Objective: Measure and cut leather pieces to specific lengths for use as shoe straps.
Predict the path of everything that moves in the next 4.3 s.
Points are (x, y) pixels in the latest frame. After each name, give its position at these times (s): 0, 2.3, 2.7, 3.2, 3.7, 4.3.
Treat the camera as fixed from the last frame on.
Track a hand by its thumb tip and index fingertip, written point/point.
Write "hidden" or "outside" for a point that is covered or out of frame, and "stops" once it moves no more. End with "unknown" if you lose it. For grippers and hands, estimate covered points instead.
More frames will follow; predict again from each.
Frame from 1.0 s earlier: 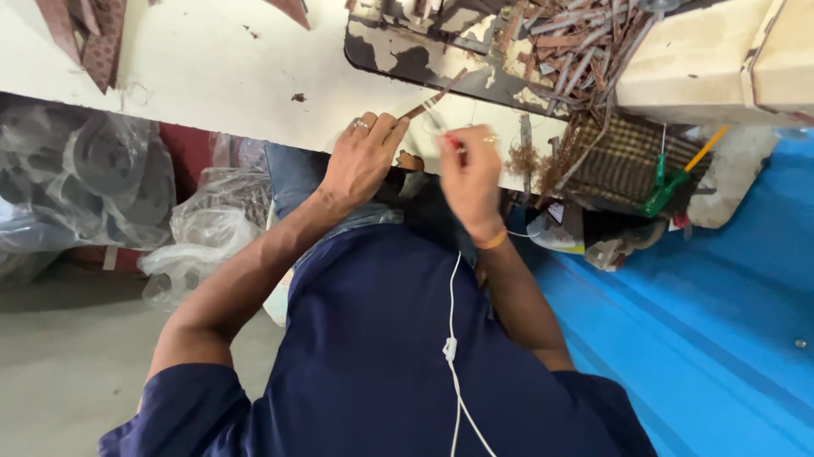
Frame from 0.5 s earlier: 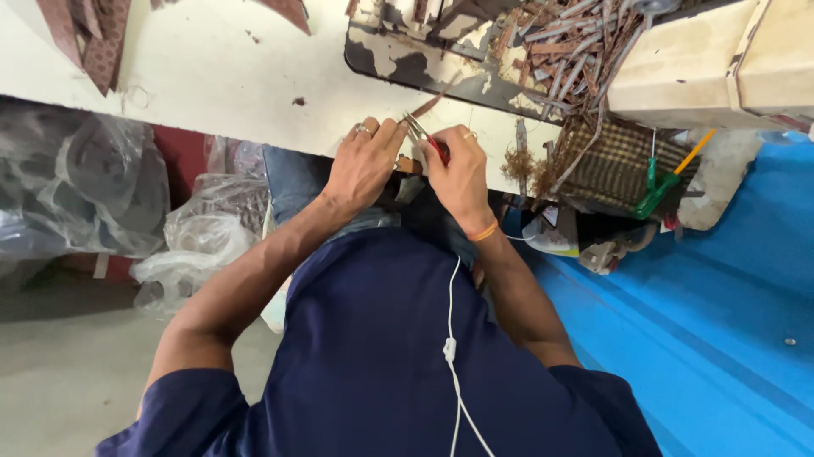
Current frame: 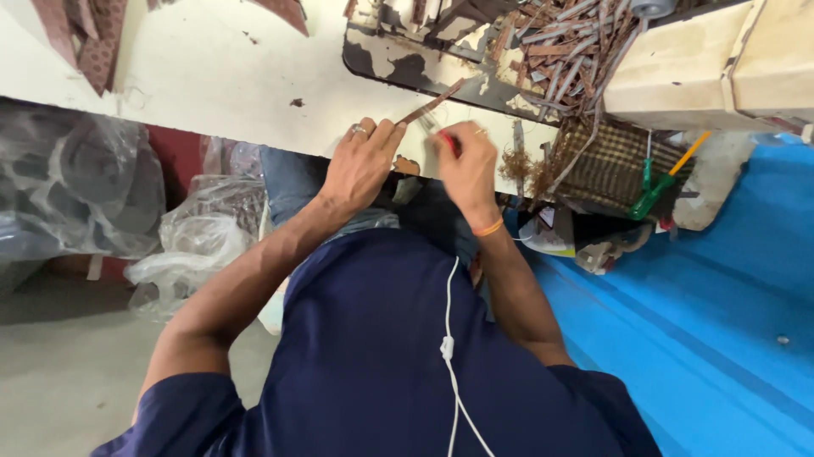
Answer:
red thread snips: (440, 136) (490, 163) stops
thin brown leather strip: (424, 109) (420, 112) (425, 117) (418, 142) (458, 145) (456, 152)
wide patterned brown leather strap: hidden hidden (457, 181) (475, 160) (466, 190) (467, 190)
left hand: (392, 154)/(400, 124) outside (392, 123)/(397, 117) (418, 122)/(423, 116) (445, 172)/(452, 161) (445, 186)/(448, 165)
right hand: (440, 134)/(446, 134) (427, 131)/(422, 121) (433, 153)/(426, 134) (427, 179)/(426, 162) (461, 155)/(461, 143) (462, 157)/(470, 147)

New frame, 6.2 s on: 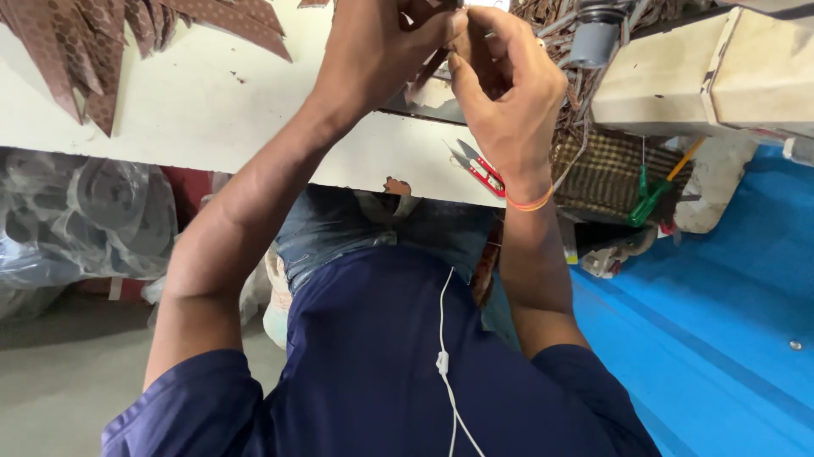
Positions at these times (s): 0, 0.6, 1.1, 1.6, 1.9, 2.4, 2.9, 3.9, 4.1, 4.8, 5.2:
red thread snips: (478, 169) (478, 169) (478, 169) (478, 169) (478, 169) (463, 174) (442, 181) (425, 142) (418, 158) stops
thin brown leather strip: (430, 66) (442, 67) (447, 65) hidden hidden hidden hidden hidden hidden hidden hidden
wide patterned brown leather strap: (468, 44) (485, 21) (492, 20) (468, 87) (466, 88) (479, 80) (482, 91) (482, 91) (482, 91) (450, 15) outside
left hand: (453, 16)/(438, 22) (457, 15)/(431, 11) (460, 6)/(435, 12) (441, 33)/outside (450, 23)/outside (424, 7)/outside (388, 59)/(385, 37) outside outside (431, 52)/(435, 7) (437, 40)/outside
right hand: (456, 58)/(475, 14) (477, 32)/outside (478, 28)/outside (559, 133)/(570, 117) (515, 160)/(520, 148) (491, 173)/(495, 153) (448, 138)/(427, 144) (419, 133)/(413, 136) (404, 153)/(412, 129) (486, 55)/outside (494, 60)/outside

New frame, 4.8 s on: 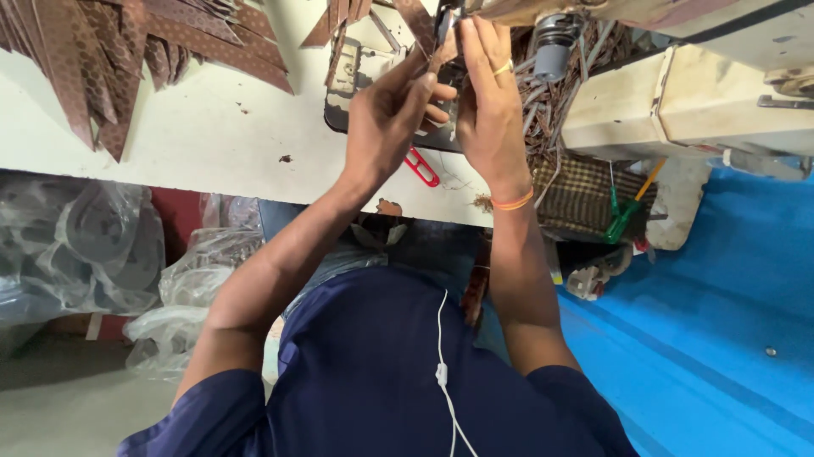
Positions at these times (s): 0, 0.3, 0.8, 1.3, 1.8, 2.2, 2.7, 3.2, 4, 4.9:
red thread snips: (417, 163) (417, 163) (417, 163) (417, 163) (417, 163) (439, 157) (456, 153) (408, 189) (394, 195) (435, 170)
wide patterned brown leather strap: (444, 48) (437, 33) (454, 11) (437, 10) (409, 10) hidden hidden hidden hidden hidden
thin brown leather strip: hidden hidden hidden hidden hidden (437, 162) (389, 160) (398, 168) (398, 163) (392, 161)
left hand: (427, 79)/(429, 42) (432, 69)/(429, 28) (441, 58)/(439, 22) outside/(428, 2) (412, 133)/(423, 148) (448, 136)/(451, 139) (371, 172)/(379, 165) (379, 172)/(361, 164) (374, 170)/(361, 166) (369, 168)/(358, 164)
right hand: (474, 82)/(470, 20) (481, 86)/(488, 23) outside unknown

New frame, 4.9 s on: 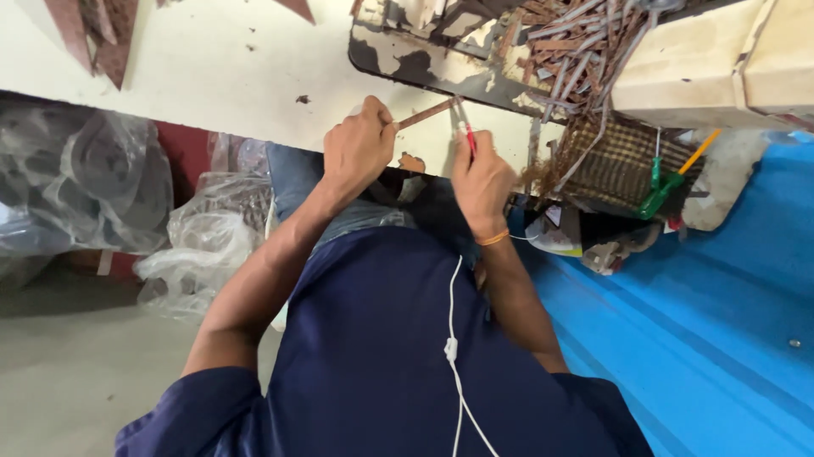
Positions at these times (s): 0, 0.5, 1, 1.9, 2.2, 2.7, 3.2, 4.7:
red thread snips: (467, 131) (476, 147) stops
thin brown leather strip: (417, 118) (422, 180) (458, 119) (449, 148) (449, 141) (465, 150) (466, 161) (494, 61)
wide patterned brown leather strap: hidden hidden hidden (494, 191) (491, 177) (482, 175) (487, 199) (513, 77)
left hand: (391, 125)/(379, 119) (292, 66)/(289, 61) outside (444, 139)/(455, 131) (448, 129)/(452, 120) (455, 159)/(467, 148) (463, 180)/(472, 160) (494, 58)/(480, 19)
right hand: (458, 141)/(465, 148) (410, 148)/(404, 135) (454, 128)/(445, 119) (451, 161)/(443, 146) (454, 167)/(447, 157) (474, 160)/(470, 148) (482, 155)/(486, 147) (499, 97)/(524, 42)

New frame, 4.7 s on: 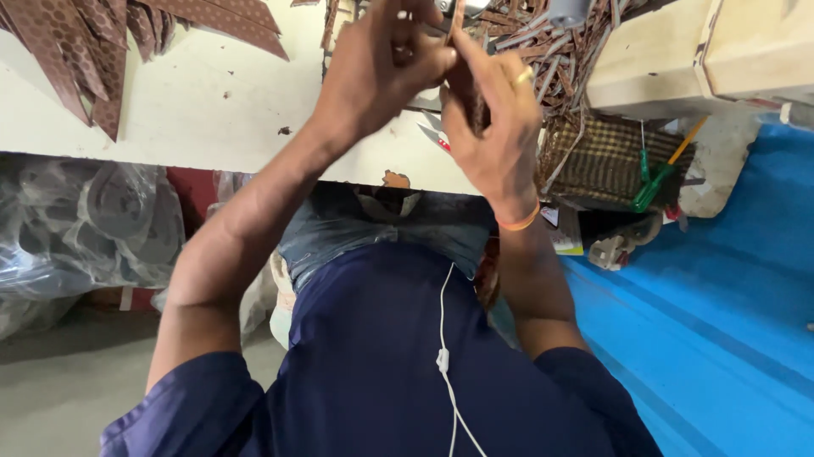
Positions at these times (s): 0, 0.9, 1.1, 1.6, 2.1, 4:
thin brown leather strip: (448, 57) (428, 40) (426, 53) (425, 48) outside hidden
wide patterned brown leather strap: (463, 70) (458, 11) (460, 4) outside (468, 55) (459, 39)
left hand: (444, 54)/(427, 20) outside/(404, 2) outside outside (441, 57)/outside outside
right hand: (453, 90)/(464, 37) (446, 20)/outside (450, 12)/outside (449, 6)/outside (560, 62)/(569, 40) (422, 107)/(436, 66)

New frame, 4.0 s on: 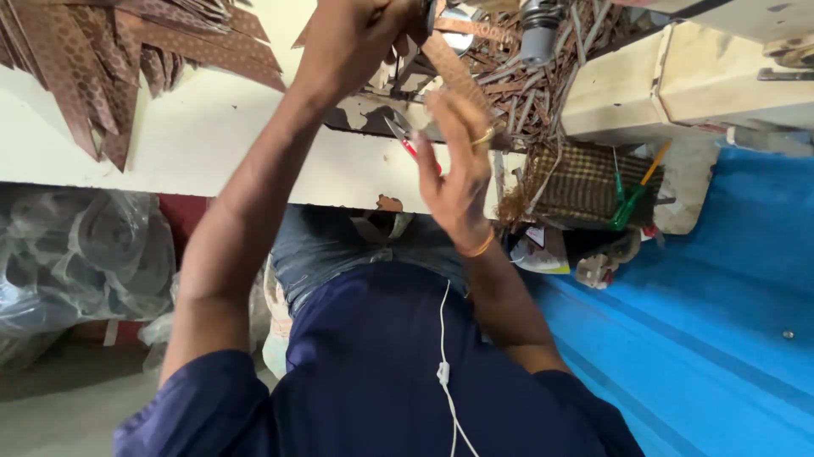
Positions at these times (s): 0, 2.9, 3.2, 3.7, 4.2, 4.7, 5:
red thread snips: (411, 146) (411, 146) (411, 146) (435, 123) (434, 151) (409, 169) (413, 173)
thin brown leather strip: hidden hidden (449, 127) (407, 122) (430, 133) (420, 136) (417, 140)
left hand: (412, 0)/(413, 33) (362, 175)/(377, 158) (421, 114)/(419, 124) (385, 147)/(394, 144) (401, 147)/(386, 141) (383, 154)/(371, 151) (382, 153)/(369, 152)

